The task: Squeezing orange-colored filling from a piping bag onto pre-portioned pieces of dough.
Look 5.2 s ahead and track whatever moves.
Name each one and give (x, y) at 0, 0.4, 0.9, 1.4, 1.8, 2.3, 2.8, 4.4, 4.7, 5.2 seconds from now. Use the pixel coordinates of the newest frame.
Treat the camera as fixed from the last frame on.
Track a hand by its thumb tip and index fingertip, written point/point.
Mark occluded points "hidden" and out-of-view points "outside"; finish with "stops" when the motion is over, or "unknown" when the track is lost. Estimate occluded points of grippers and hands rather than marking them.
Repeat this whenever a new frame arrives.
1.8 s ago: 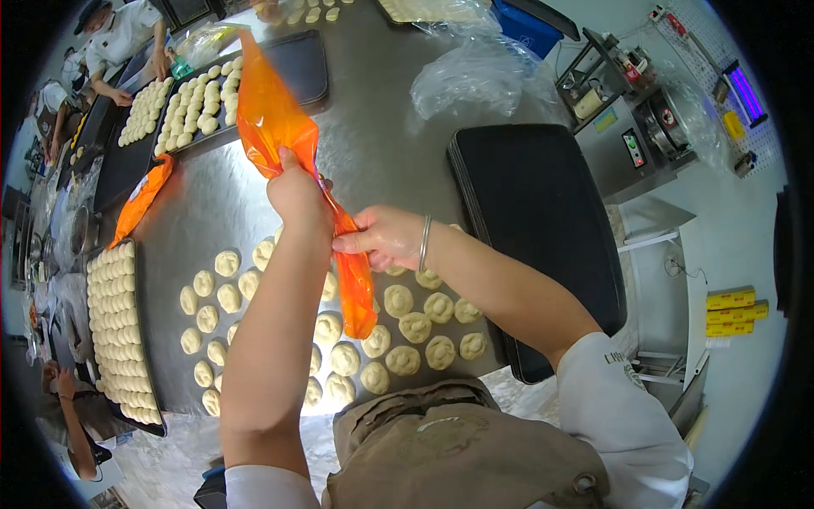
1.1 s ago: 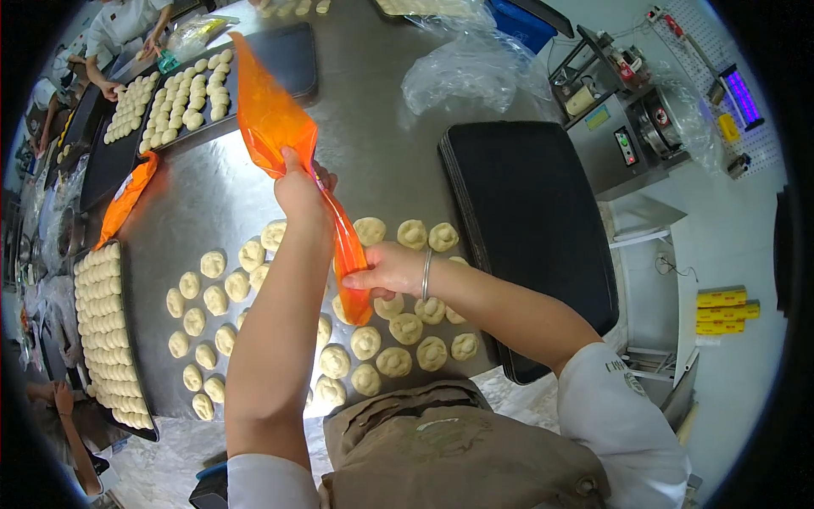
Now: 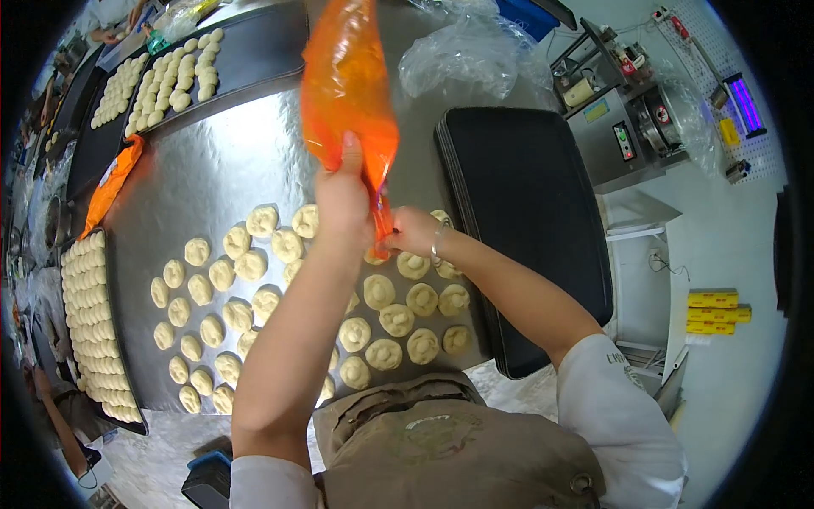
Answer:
nearly empty orange piping bag: (350, 112) (345, 140) (330, 147) (329, 151) (326, 148) (307, 126) (260, 150) (380, 76) stops
full orange piping bag: (111, 185) (111, 185) (111, 185) (111, 185) (111, 185) (111, 185) (111, 185) (115, 192) (128, 185) (30, 335)
left hand: (348, 131)/(364, 137) (348, 169)/(363, 175) (337, 174)/(355, 186) (338, 175)/(356, 187) (333, 176)/(348, 185) (318, 154)/(337, 162) (272, 149)/(301, 140) (167, 150)/(150, 142) (183, 169)/(182, 175) unknown
right hand: (378, 250)/(378, 243) (374, 241)/(381, 237) (372, 243)/(375, 237) (373, 248)/(376, 244) (368, 234)/(371, 233) (375, 218)/(374, 212) (360, 270)/(359, 216) (502, 386)/(507, 375) (411, 373)/(424, 352) (305, 356)/(296, 345)

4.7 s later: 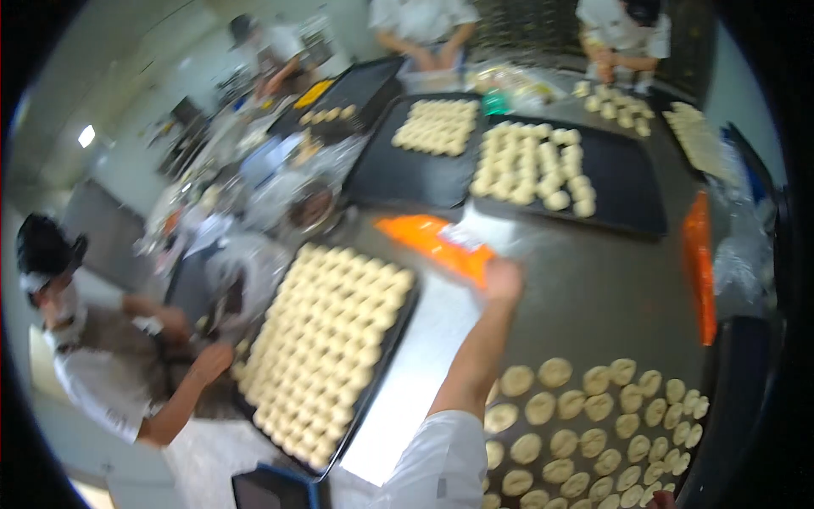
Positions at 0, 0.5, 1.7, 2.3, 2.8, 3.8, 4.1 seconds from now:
full orange piping bag: (440, 246) (252, 460) (374, 439) (377, 436) (313, 477) (380, 435) (378, 437)
left hand: (514, 268)/(507, 272) (233, 380)/(216, 370) (345, 477)/(345, 469) (355, 477)/(362, 480) (322, 494)/(331, 501) (356, 485)/(362, 486) (352, 486)/(360, 491)
right hand: (651, 504)/(658, 491) (611, 486)/(611, 477) outside (369, 500)/(370, 496) (316, 499)/(328, 500) (400, 504)/(396, 500) outside/(397, 508)

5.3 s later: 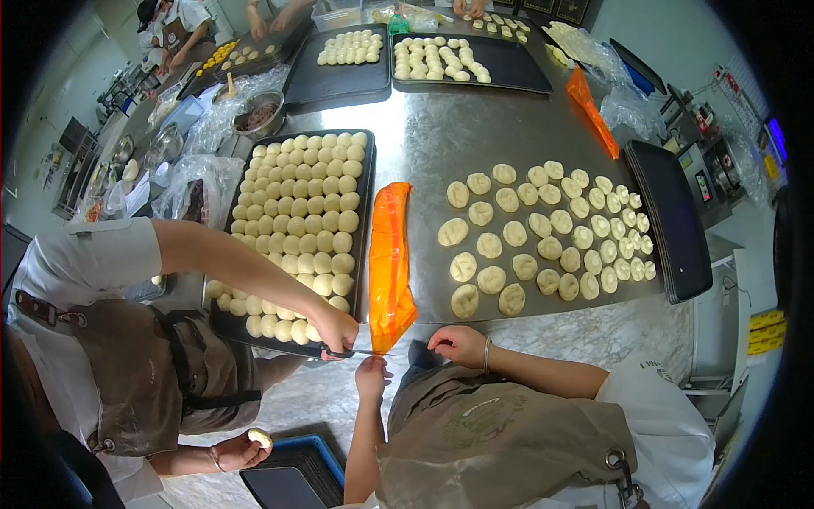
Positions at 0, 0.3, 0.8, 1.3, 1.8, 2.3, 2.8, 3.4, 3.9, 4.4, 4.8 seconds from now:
full orange piping bag: (389, 266) (389, 267) (390, 267) (389, 267) (389, 268) (393, 269) (393, 263) (391, 265) (387, 269) (387, 273) (360, 243)
small orange plastic bag tip: hidden hidden hidden hidden hidden hidden hidden (380, 379) (392, 359) (560, 260) (617, 162)
left hand: (378, 360)/(384, 363) (376, 358)/(382, 363) (376, 357)/(383, 364) (375, 357)/(383, 364) (376, 357)/(384, 364) (388, 360)/(395, 366) (390, 361)/(398, 368) (381, 379)/(390, 381) (399, 362)/(403, 365) (396, 253)/(361, 239) (361, 261)/(334, 245)
right hand: (438, 349)/(433, 346) (438, 350)/(433, 347) (438, 349)/(432, 346) (440, 348)/(434, 345) (441, 348)/(435, 346) (441, 349)/(436, 347) (400, 323)/(386, 319) (384, 345)/(375, 338) (399, 359)/(398, 355) (564, 258)/(561, 262) (612, 161)/(614, 164)

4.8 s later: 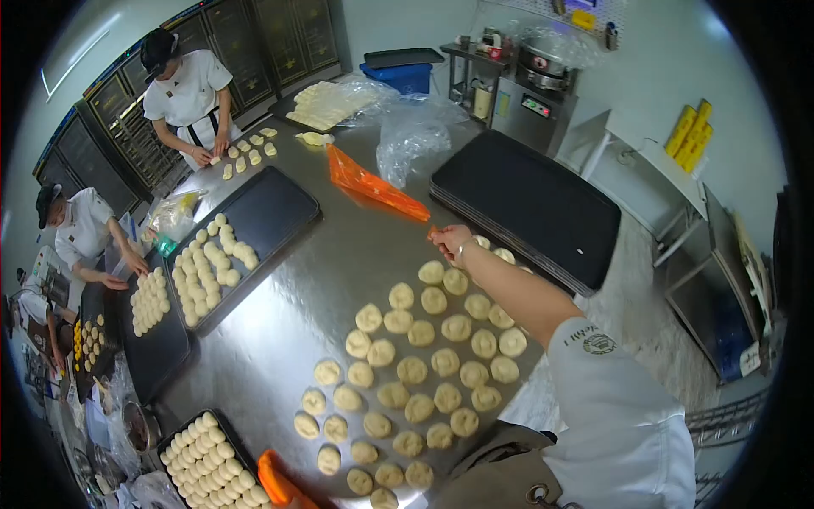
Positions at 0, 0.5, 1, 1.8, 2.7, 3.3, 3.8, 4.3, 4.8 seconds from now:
full orange piping bag: (285, 489) outside outside (508, 179) (462, 143) (446, 145) (413, 163) (393, 195) (391, 197)
left hand: (298, 496)/(273, 493) outside outside (484, 176)/(449, 165) (489, 132)/(457, 130) (481, 147)/(455, 140) (439, 165)/(414, 163) (426, 190)/(402, 189) (421, 194)/(397, 193)
right hand: (427, 238)/(431, 238) (397, 186)/(396, 186) (414, 253)/(400, 240) (530, 256)/(494, 251) (470, 223)/(461, 200) (438, 221)/(425, 201) (411, 228)/(400, 196) (399, 231)/(391, 214) (397, 235)/(389, 215)

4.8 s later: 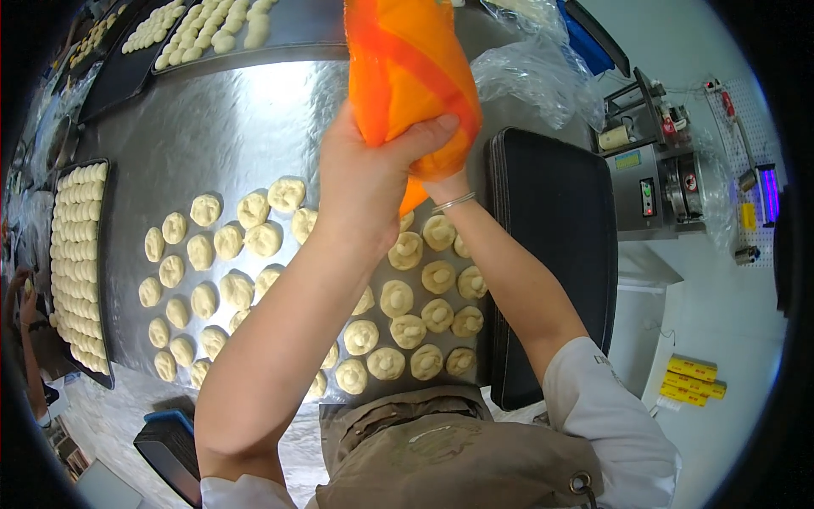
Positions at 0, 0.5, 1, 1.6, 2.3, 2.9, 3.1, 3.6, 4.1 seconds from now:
full orange piping bag: (413, 87) (410, 90) (389, 100) (388, 102) (340, 108) (324, 142) (319, 145) (269, 97) (277, 120)
left hand: (448, 122)/(421, 86) (455, 140)/(422, 99) (437, 143)/(407, 103) unknown
right hand: (396, 139)/(412, 111) (382, 160)/(391, 128) (386, 158)/(392, 139) (382, 157)/(391, 141) (351, 183)/(363, 165) (340, 199)/(349, 183) (333, 204)/(344, 189) (315, 148)/(324, 137) (312, 157)/(321, 150)

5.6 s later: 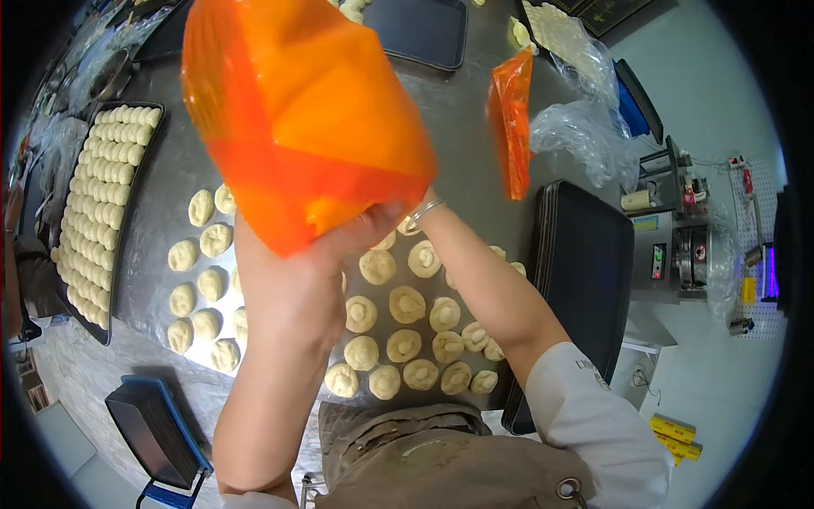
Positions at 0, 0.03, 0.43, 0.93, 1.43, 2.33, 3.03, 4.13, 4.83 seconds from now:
full orange piping bag: (312, 134) (310, 127) (303, 129) (288, 133) (231, 169) (236, 187) (245, 212) (232, 291) (233, 291)
left hand: (384, 219)/(349, 158) (385, 214)/(350, 153) (356, 169)/(325, 135) (336, 171)/(301, 132) (267, 201)/(238, 163) (270, 263)/(227, 202) (275, 284)/(234, 226) (282, 375)/(230, 305) (256, 369)/(206, 314)
right hand: (359, 165)/(354, 143) (359, 163)/(353, 140) (347, 148)/(345, 133) (350, 149)/(348, 133) (302, 165)/(300, 152) (318, 182)/(318, 169) (319, 199)/(319, 184) (325, 238)/(327, 225) (301, 246)/(304, 236)

